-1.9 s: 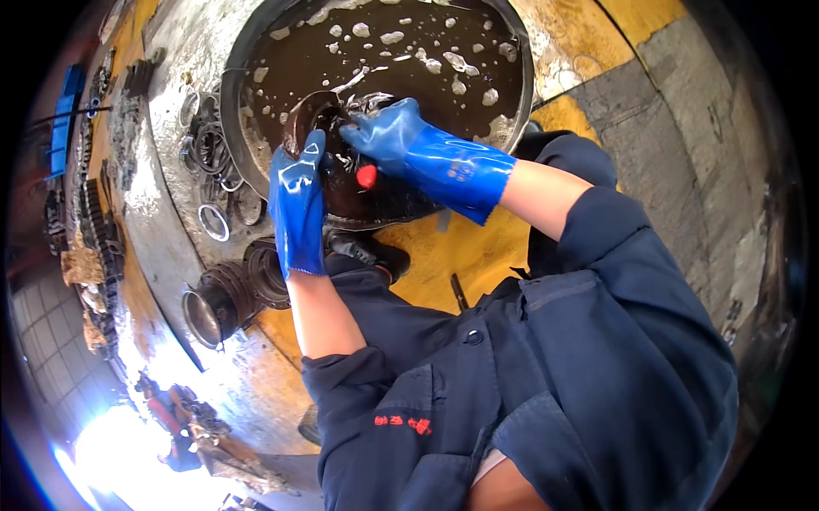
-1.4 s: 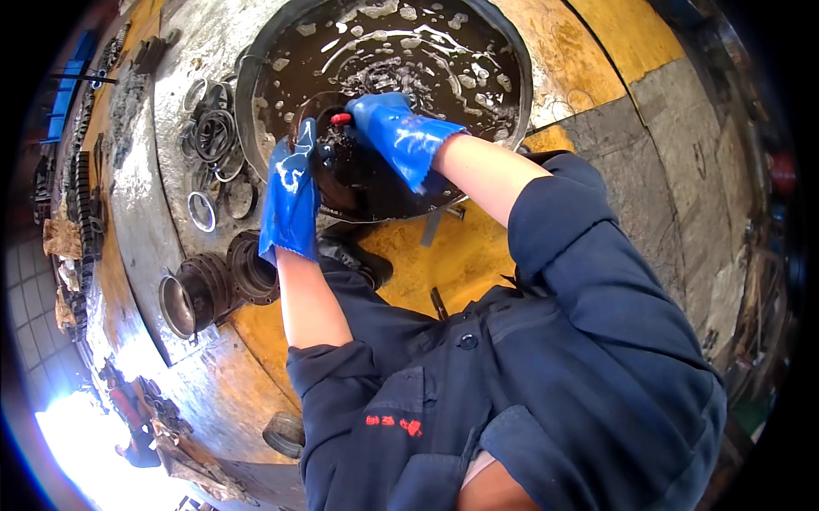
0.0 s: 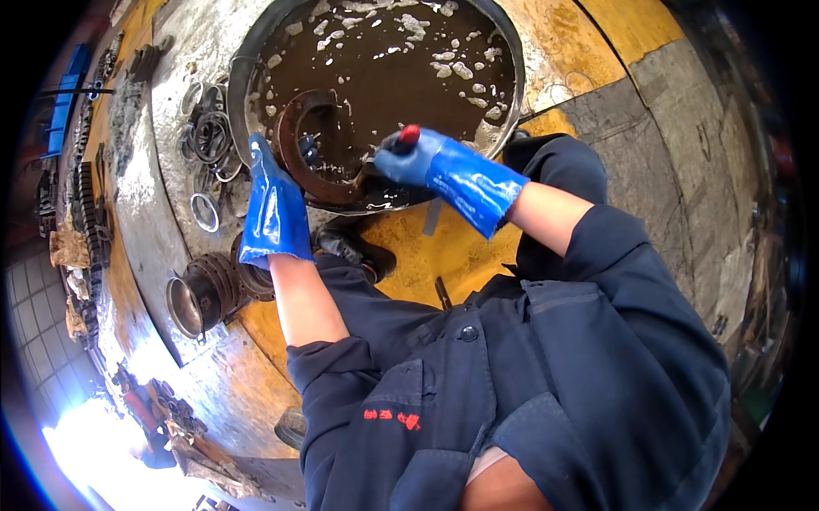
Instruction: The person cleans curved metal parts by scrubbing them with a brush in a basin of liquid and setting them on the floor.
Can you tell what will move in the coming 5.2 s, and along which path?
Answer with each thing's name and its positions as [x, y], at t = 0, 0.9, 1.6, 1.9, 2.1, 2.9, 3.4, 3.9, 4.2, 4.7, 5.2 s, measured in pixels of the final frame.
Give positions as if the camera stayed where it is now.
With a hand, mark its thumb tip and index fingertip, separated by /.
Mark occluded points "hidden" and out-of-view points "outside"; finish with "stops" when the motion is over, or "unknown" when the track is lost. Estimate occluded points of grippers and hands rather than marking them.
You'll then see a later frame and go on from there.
brush with red-tipped black handle: [394, 153] [354, 151] [379, 130] [340, 135] [352, 118] [351, 140] [328, 79] [383, 93] [356, 93] [386, 152] [345, 129]
left hand: [251, 137]/[284, 132] [260, 135]/[277, 130] [260, 132]/[278, 127] [259, 146]/[277, 141] [262, 145]/[281, 141] [262, 143]/[282, 140] [256, 155]/[282, 153] [263, 169]/[284, 163] [263, 161]/[281, 155] [264, 147]/[284, 138] [262, 144]/[293, 133]
right hand: [380, 158]/[383, 165] [336, 142]/[328, 156] [365, 136]/[375, 128] [325, 130]/[314, 114] [351, 121]/[339, 110] [350, 136]/[341, 152] [314, 83]/[326, 98] [373, 89]/[384, 101] [350, 77]/[342, 84] [371, 155]/[378, 170] [345, 128]/[335, 118]

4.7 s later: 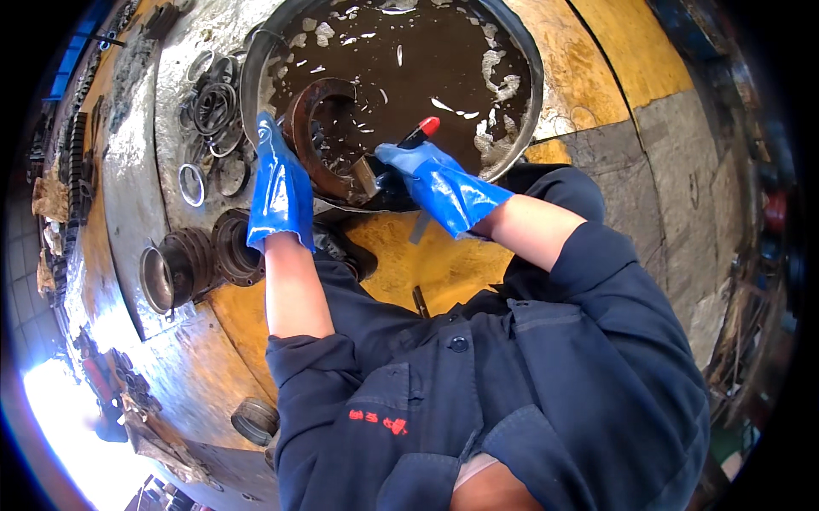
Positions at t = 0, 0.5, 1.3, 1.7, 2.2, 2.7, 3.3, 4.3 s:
curved metal half-ring part: [301, 138] [297, 143] [320, 137] [320, 115] [349, 113] [329, 119] [311, 128] [302, 135]
brush with red-tipped black handle: [394, 153] [356, 123] [387, 128] [397, 126] [455, 46] [425, 64] [400, 98] [355, 62]
left hand: [276, 125]/[295, 121] [274, 122]/[305, 117] [305, 116]/[313, 108] [330, 122]/[333, 114] [364, 135]/[361, 119] [316, 156]/[321, 156] [307, 135]/[306, 89] [294, 149]/[280, 119]
right hand: [379, 153]/[382, 170] [356, 123]/[347, 111] [370, 139]/[383, 138] [386, 126]/[393, 138] [443, 41]/[442, 59] [415, 67]/[414, 74] [388, 105]/[392, 109] [336, 70]/[338, 81]

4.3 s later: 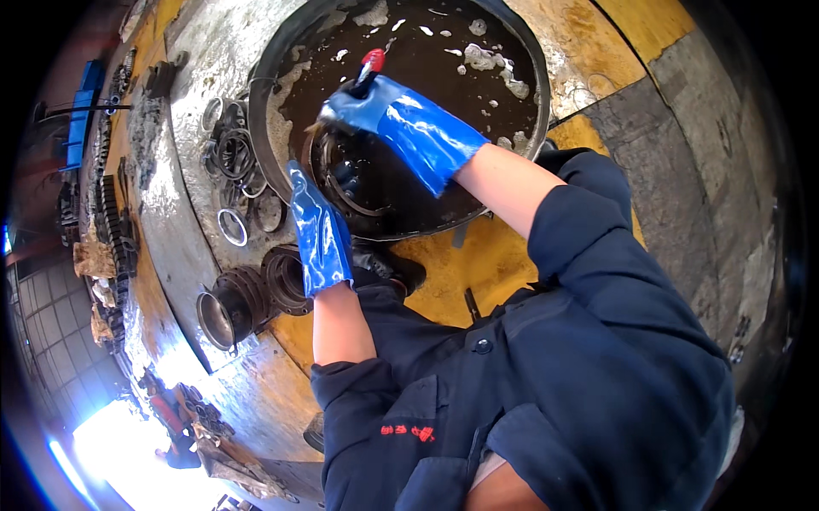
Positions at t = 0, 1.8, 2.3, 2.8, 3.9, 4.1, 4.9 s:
curved metal half-ring part: [320, 176] [327, 174] [317, 175] [328, 167] [323, 164] [326, 178] [338, 174]
brush with red-tipped black handle: [352, 92] [374, 133] [364, 152] [380, 97] [378, 192] [349, 132] [376, 109]
left hand: [316, 192]/[296, 165] [298, 156]/[319, 144] [290, 165]/[315, 154] [293, 148]/[323, 140] [281, 160]/[307, 156] [279, 157]/[309, 147] [279, 165]/[308, 154]
right hand: [335, 106]/[342, 115] [362, 131]/[372, 135] [362, 158]/[364, 165] [364, 110]/[370, 121] [360, 208]/[346, 198] [332, 150]/[331, 144] [348, 133]/[367, 140]

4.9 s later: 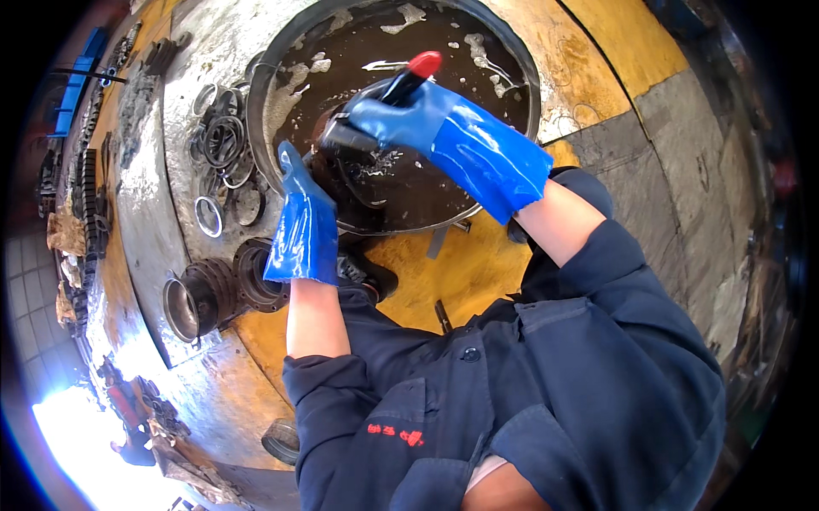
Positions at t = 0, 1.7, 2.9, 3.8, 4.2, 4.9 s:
curved metal half-ring part: [326, 169] [306, 167] [326, 148] [327, 159] [333, 149] [319, 150]
brush with red-tipped black handle: [377, 105] [406, 75] [411, 94] [348, 69] [363, 63] [388, 102]
left hand: [271, 151]/[298, 147] [350, 131]/[342, 129] [332, 183]/[332, 145] [355, 181]/[350, 147] [360, 168]/[350, 145] [340, 175]/[327, 143]
right hand: [349, 123]/[364, 134] [406, 86]/[406, 90] [395, 93]/[401, 106] [326, 89]/[339, 89] [345, 66]/[362, 72] [357, 116]/[359, 130]

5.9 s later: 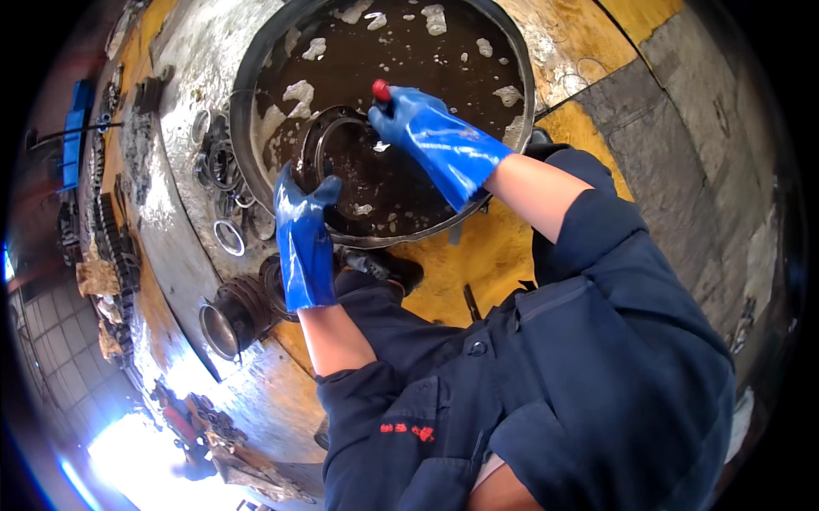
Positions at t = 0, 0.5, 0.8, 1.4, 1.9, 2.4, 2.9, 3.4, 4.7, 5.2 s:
curved metal half-ring part: [312, 160] [319, 150] [321, 152] [311, 170] [328, 147] [327, 163] [336, 152] [322, 154] [312, 148] [311, 146]
brush with red-tipped black handle: [385, 110] [361, 139] [375, 152] [393, 107] [411, 56] [335, 82] [407, 74] [358, 86] [387, 98] [349, 104]
left hand: [335, 180]/[304, 158] [342, 171]/[316, 147] [340, 166]/[314, 146] [341, 113]/[335, 114] [350, 185]/[333, 158] [356, 186]/[338, 158] [358, 181]/[338, 156] [332, 172]/[320, 152] [323, 173]/[297, 155] [322, 173]/[293, 156]
right hand: [371, 113]/[373, 106] [370, 149]/[366, 136] [370, 177]/[379, 167] [390, 118]/[398, 115] [396, 55]/[405, 78] [321, 96]/[335, 110] [392, 64]/[406, 77] [330, 96]/[339, 112] [367, 99]/[372, 97] [326, 108]/[329, 97]

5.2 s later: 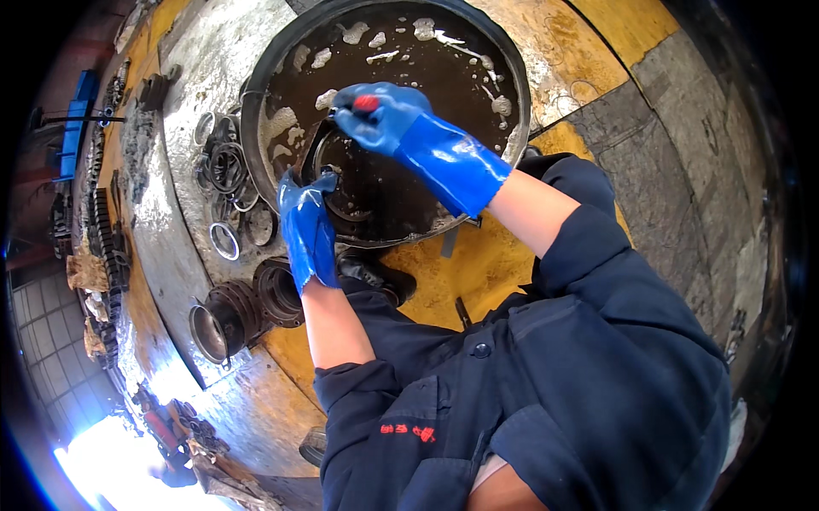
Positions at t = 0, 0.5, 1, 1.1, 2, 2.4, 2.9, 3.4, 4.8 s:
curved metal half-ring part: [316, 153] [317, 154] [314, 154] [315, 152] [318, 157] [312, 166] [318, 158] [329, 172] [326, 155]
brush with red-tipped black handle: [358, 112] [356, 113] [365, 106] [351, 112] [366, 107] [342, 135] [401, 112] [317, 104] [379, 149]
left hand: [326, 178]/[298, 162] [330, 179]/[302, 162] [332, 179]/[307, 160] [332, 178]/[310, 160] [336, 182]/[316, 156] [336, 184]/[316, 162] [342, 180]/[315, 158] [349, 187]/[330, 159] [342, 172]/[321, 157]
right hand: [337, 114]/[339, 105] [345, 115]/[348, 104] [349, 110]/[351, 100] [342, 115]/[344, 105] [349, 115]/[347, 115] [327, 139]/[324, 139] [391, 106]/[403, 119] [304, 104]/[326, 109] [372, 167]/[377, 164]

